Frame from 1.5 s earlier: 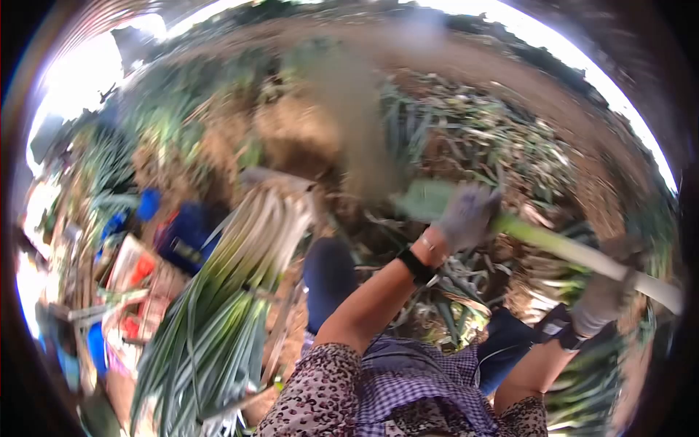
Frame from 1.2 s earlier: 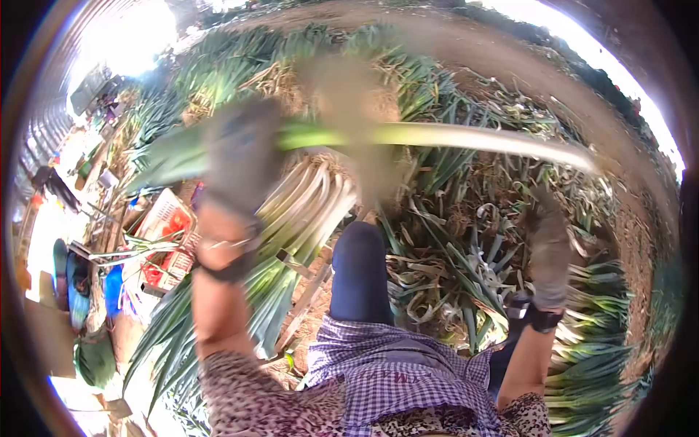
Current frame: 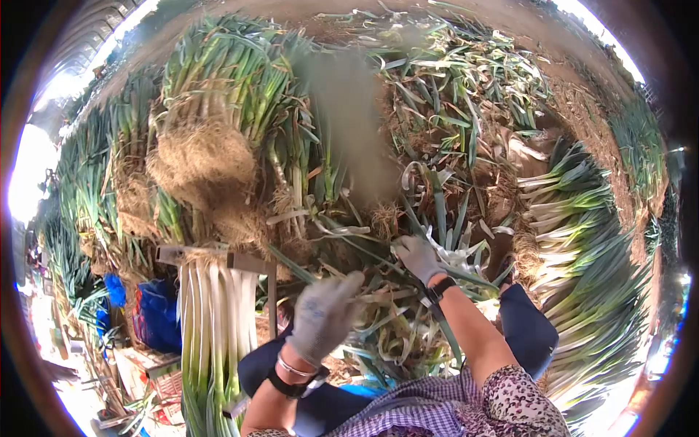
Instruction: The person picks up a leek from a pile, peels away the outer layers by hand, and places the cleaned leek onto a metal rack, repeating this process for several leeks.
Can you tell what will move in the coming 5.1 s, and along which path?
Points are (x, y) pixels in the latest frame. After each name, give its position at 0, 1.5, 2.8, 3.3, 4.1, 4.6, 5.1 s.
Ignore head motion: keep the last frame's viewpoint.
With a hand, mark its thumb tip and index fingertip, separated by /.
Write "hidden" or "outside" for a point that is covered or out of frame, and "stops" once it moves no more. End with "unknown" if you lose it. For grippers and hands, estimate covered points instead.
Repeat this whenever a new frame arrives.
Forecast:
leek with long green leaves and roots: hidden (332, 187) (336, 270) (305, 258) (328, 266) (289, 251) (300, 256)
left hand: (356, 303)/(356, 279) (342, 321)/(342, 294) (336, 270)/(341, 254) (307, 260)/(312, 246) (317, 257)/(322, 242) (260, 255)/(275, 235) (267, 274)/(290, 247)
right hand: (396, 248)/(396, 243) (336, 252)/(343, 246) (350, 315)/(352, 288) (394, 342)/(411, 302) (332, 298)/(337, 282) (411, 332)/(421, 321) (344, 293)/(343, 293)

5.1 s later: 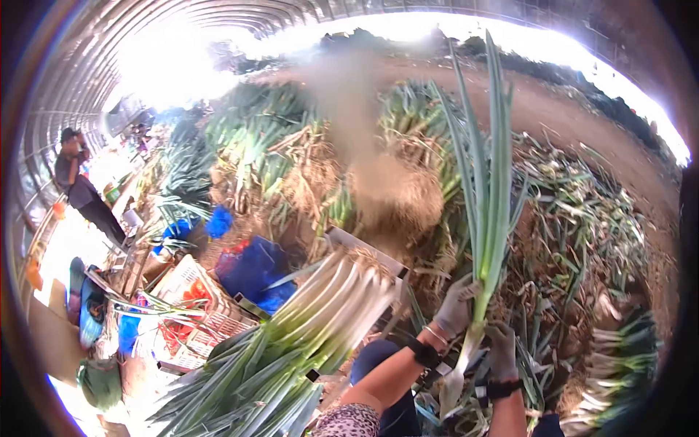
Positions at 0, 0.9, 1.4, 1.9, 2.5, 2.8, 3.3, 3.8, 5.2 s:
leek with long green leaves and roots: (485, 286) (479, 280) (470, 267) (475, 273) (468, 279) (482, 278) (481, 272) (488, 275) (487, 267)
left hand: (479, 280)/(489, 275) (480, 279)/(481, 264) (475, 283)/(477, 267) (481, 285)/(481, 272) (487, 287)/(485, 282) (492, 285)/(489, 286) (495, 279)/(491, 280) (500, 278)/(498, 282) (495, 263)/(491, 265)
right hand: (486, 327)/(482, 329) (478, 323)/(487, 314) (474, 318)/(485, 308) (475, 336)/(480, 326) (471, 374)/(477, 363) (493, 373)/(494, 377) (494, 338)/(491, 338) (506, 344)/(491, 338) (509, 409)/(515, 396)

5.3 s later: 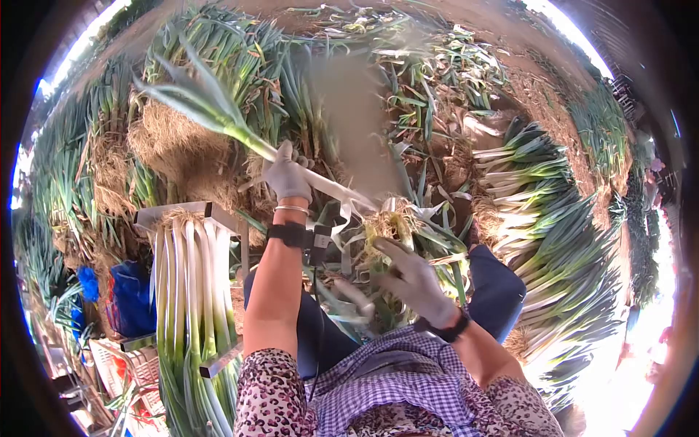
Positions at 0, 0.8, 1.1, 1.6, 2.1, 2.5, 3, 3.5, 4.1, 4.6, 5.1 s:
leek with long green leaves and roots: (273, 156) (285, 155) (273, 153) (289, 151) (310, 158) (295, 151) (298, 136) (264, 153) (241, 196) (236, 249) (228, 282)
left hand: (287, 142)/(285, 146) (301, 147)/(300, 151) (289, 144)/(284, 146) (306, 142)/(303, 146) (330, 154)/(329, 157) (310, 146)/(309, 151) (316, 137)/(320, 134) (289, 165)/(286, 149) (263, 194)/(264, 178) (284, 267)/(262, 224) (253, 270)/(269, 291)
right hand: (377, 277)/(382, 245) (392, 263)/(381, 262) (399, 277)/(414, 250) (389, 250)/(397, 222) (384, 264)/(374, 257) (480, 285)/(467, 290) (379, 222)/(389, 197) (368, 229)/(374, 207) (502, 193)/(510, 191) (421, 242)/(413, 227) (418, 266)/(415, 259)

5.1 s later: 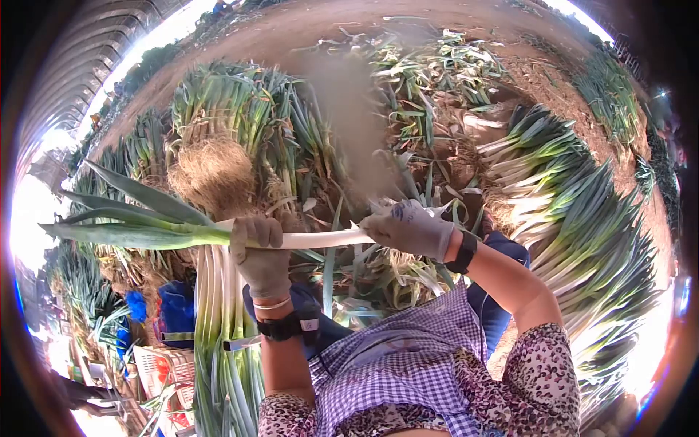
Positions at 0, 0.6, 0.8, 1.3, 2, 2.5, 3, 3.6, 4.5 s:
leek with long green leaves and roots: (227, 236) (233, 251) (228, 253) (215, 265) (223, 238) (232, 232) (240, 234) (241, 235) (238, 221)
left hand: (237, 223)/(248, 239) (235, 250)/(247, 257) (230, 255)/(242, 260) (213, 266)/(227, 273) (213, 231)/(222, 248) (217, 218)/(226, 236) (233, 217)/(238, 239) (239, 216)/(243, 228) (249, 216)/(253, 213)
right hand: (373, 233)/(373, 229) (397, 207)/(391, 209) (398, 197)/(393, 196) (417, 192)/(422, 195) (378, 250)/(375, 233) (373, 239)/(367, 214) (373, 249)/(372, 228) (368, 240)/(366, 226) (368, 255)/(368, 234)

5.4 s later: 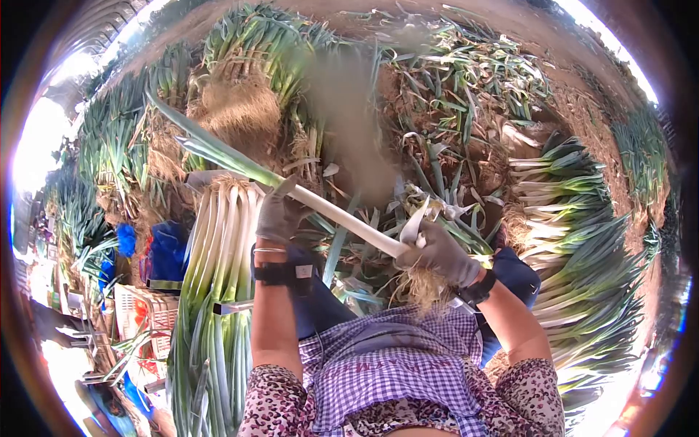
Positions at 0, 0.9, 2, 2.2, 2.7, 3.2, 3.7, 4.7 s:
leek with long green leaves and roots: (282, 185) (281, 189) (249, 147) (144, 263) (194, 287) hidden hidden hidden
left hand: (293, 178)/(295, 180) (285, 172)/(288, 177) (241, 163)/(231, 136) (141, 291)/(132, 283) (205, 308)/(194, 306) (230, 323)/(225, 310) (238, 301)/(228, 297) (195, 294)/(188, 284)
right hand: (400, 265)/(401, 245) (476, 184)/(477, 171) (396, 160)/(386, 139) (359, 192)/(352, 187) (317, 203)/(315, 202) (250, 234)/(246, 232) (251, 237)/(239, 240) (250, 241)/(243, 240)

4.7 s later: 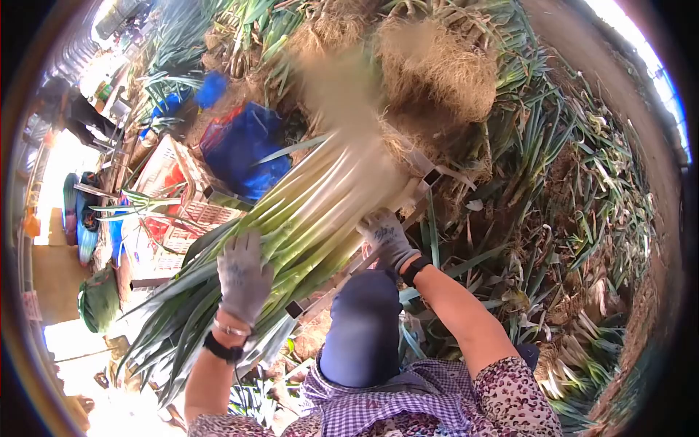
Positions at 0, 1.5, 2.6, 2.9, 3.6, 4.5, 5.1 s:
leek with thick stalk and green leaves: hidden hidden (543, 188) (537, 177) (578, 290) (526, 240) (525, 234)
left hand: (268, 265)/(267, 246) (301, 298)/(287, 299) (524, 284)/(531, 269) (523, 276)/(532, 256) (563, 274)/(561, 268) (543, 235)/(542, 240) (526, 202)/(537, 221)
right hand: (367, 233)/(359, 224) (382, 218)/(375, 211) (510, 212)/(512, 210) (509, 192)/(510, 198) (530, 381)/(519, 372) (533, 277)/(526, 271) (481, 334)/(479, 305)

